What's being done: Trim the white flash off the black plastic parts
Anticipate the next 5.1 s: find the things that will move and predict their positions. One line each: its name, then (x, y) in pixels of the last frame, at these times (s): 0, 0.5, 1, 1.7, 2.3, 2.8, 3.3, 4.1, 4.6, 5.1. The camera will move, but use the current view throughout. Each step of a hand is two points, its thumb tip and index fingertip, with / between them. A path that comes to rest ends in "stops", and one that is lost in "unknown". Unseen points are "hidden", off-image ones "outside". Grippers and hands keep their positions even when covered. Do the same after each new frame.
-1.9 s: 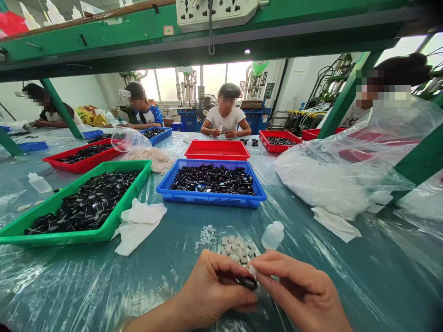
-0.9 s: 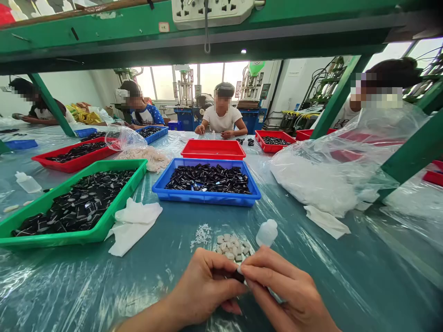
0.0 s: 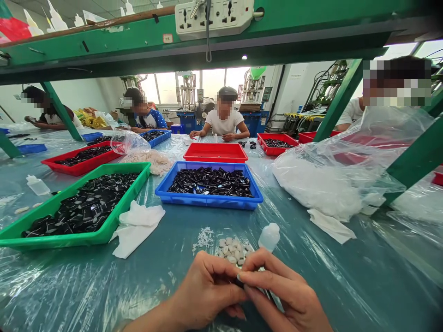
black plastic shell: (238, 282) (225, 252) (196, 218) (223, 246) (228, 257) (229, 263) (227, 260) (227, 260) (226, 250) (224, 251)
small white end cap: (239, 277) (226, 248) (197, 213) (224, 240) (230, 251) (231, 257) (231, 254) (230, 254) (227, 244) hidden
left hand: (254, 293)/(254, 294) (237, 260)/(234, 259) (208, 222)/(207, 225) (231, 254)/(229, 256) (236, 267)/(233, 268) (236, 274)/(239, 273) (234, 269)/(238, 274) (233, 267)/(233, 278) (237, 257)/(236, 264) (215, 223)/(237, 249)
right hand: (251, 285)/(235, 281) (249, 269)/(243, 264) (218, 247)/(212, 255) (225, 249)/(228, 265) (233, 245)/(227, 249) (236, 256)/(228, 257) (237, 260)/(225, 253) (235, 258)/(226, 257) (236, 263)/(231, 240) (232, 267)/(233, 233)

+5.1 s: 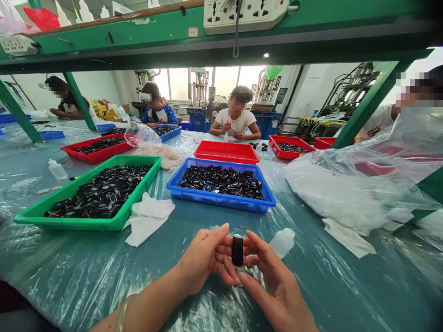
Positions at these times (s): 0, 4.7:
left hand: (231, 222)/(251, 250) (219, 164)/(215, 160)

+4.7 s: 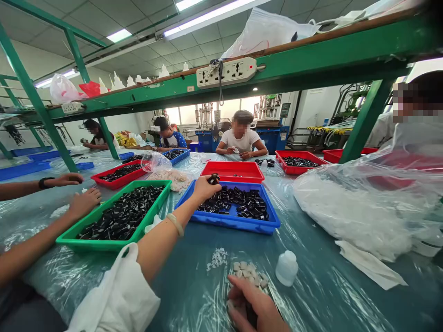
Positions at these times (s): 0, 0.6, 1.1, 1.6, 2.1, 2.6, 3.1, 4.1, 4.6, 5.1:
handful of black plastic shells: (214, 179) (191, 261) (184, 258) stops
black plastic shell: hidden hidden hidden (215, 291) (240, 282) (234, 282) (238, 285) (248, 319) (247, 317) (246, 312)
metal tweezers: hidden hidden hidden hidden hidden hidden (279, 304) (304, 302) outside (301, 321)
left hand: (221, 186)/(218, 182) (197, 261)/(196, 250) (189, 284)/(187, 289) (215, 298)/(219, 304) (244, 270)/(252, 288) (239, 271)/(240, 293) (247, 296)/(250, 301) outside outside (257, 330)/outside

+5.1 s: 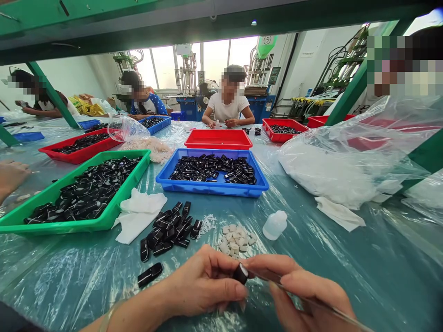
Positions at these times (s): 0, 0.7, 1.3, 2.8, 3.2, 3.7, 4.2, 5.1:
black plastic shell: (240, 275) (237, 272) (240, 279) (246, 291) (245, 291) (245, 291) (245, 291) (245, 286)
metal tweezers: (306, 283) (307, 261) (294, 239) (272, 247) (272, 246) (272, 246) (272, 245) (280, 242)
left hand: (254, 292)/(250, 304) (251, 287)/(254, 287) (256, 316)/(255, 283) (257, 331)/(258, 298) outside/(257, 302) outside/(258, 301) outside/(258, 301) (253, 268)/(260, 287)

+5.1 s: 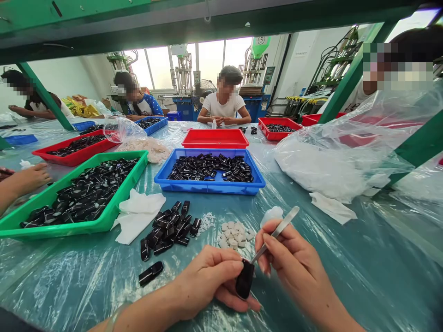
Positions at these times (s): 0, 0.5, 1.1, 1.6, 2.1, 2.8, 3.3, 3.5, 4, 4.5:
black plastic shell: (244, 279) (244, 279) (244, 279) (245, 280) (249, 292) (242, 280) (242, 273) (244, 273) (238, 270) (240, 268)
metal tweezers: (276, 234) (271, 235) (269, 235) (306, 224) (264, 285) stops
small white end cap: hidden hidden hidden hidden (248, 269) (246, 264) (253, 258) (256, 257) (249, 261) (243, 264)
left hand: (251, 262)/(258, 279) (255, 267)/(261, 283) (255, 268)/(261, 283) (258, 279)/(261, 281) (256, 303)/(269, 293) (254, 297)/(267, 286) (255, 294)/(260, 272) (261, 293)/(266, 279) (257, 286)/(261, 288) (261, 286)/(259, 287)
right hand: (264, 231)/(262, 233) (259, 234)/(257, 236) (257, 234)/(258, 237) (285, 224)/(285, 228) (262, 259)/(254, 260) (257, 269)/(236, 265) (257, 260)/(245, 260) (257, 262)/(247, 251) (248, 272)/(234, 270) (250, 268)/(248, 275)

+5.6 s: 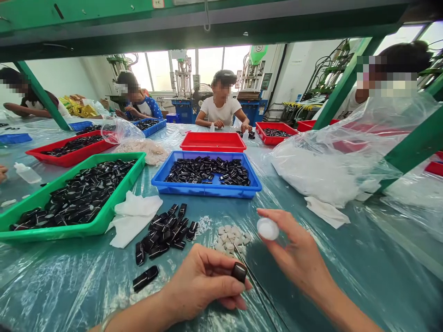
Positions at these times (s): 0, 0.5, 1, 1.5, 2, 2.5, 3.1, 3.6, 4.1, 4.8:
black plastic shell: (239, 273) (241, 278) (242, 281) (242, 280) (243, 282) (244, 284) (245, 286) (247, 293) stops
small translucent squeeze bottle: (268, 229) (261, 248) (259, 252) (261, 252) (262, 255) (263, 257) (261, 255) (263, 258) stops
left hand: (250, 289)/(252, 283) (252, 297)/(254, 296) (253, 301)/(255, 299) (253, 299)/(255, 300) (253, 302)/(256, 303) (255, 304)/(254, 306) (255, 307)/(257, 309) (255, 315)/(259, 315) stops
right hand: (266, 230)/(256, 213) (280, 240)/(249, 230) (274, 241)/(247, 235) (276, 239)/(249, 238) (274, 240)/(250, 240) (273, 250)/(249, 243) (273, 241)/(249, 241) (269, 243)/(248, 247) stops

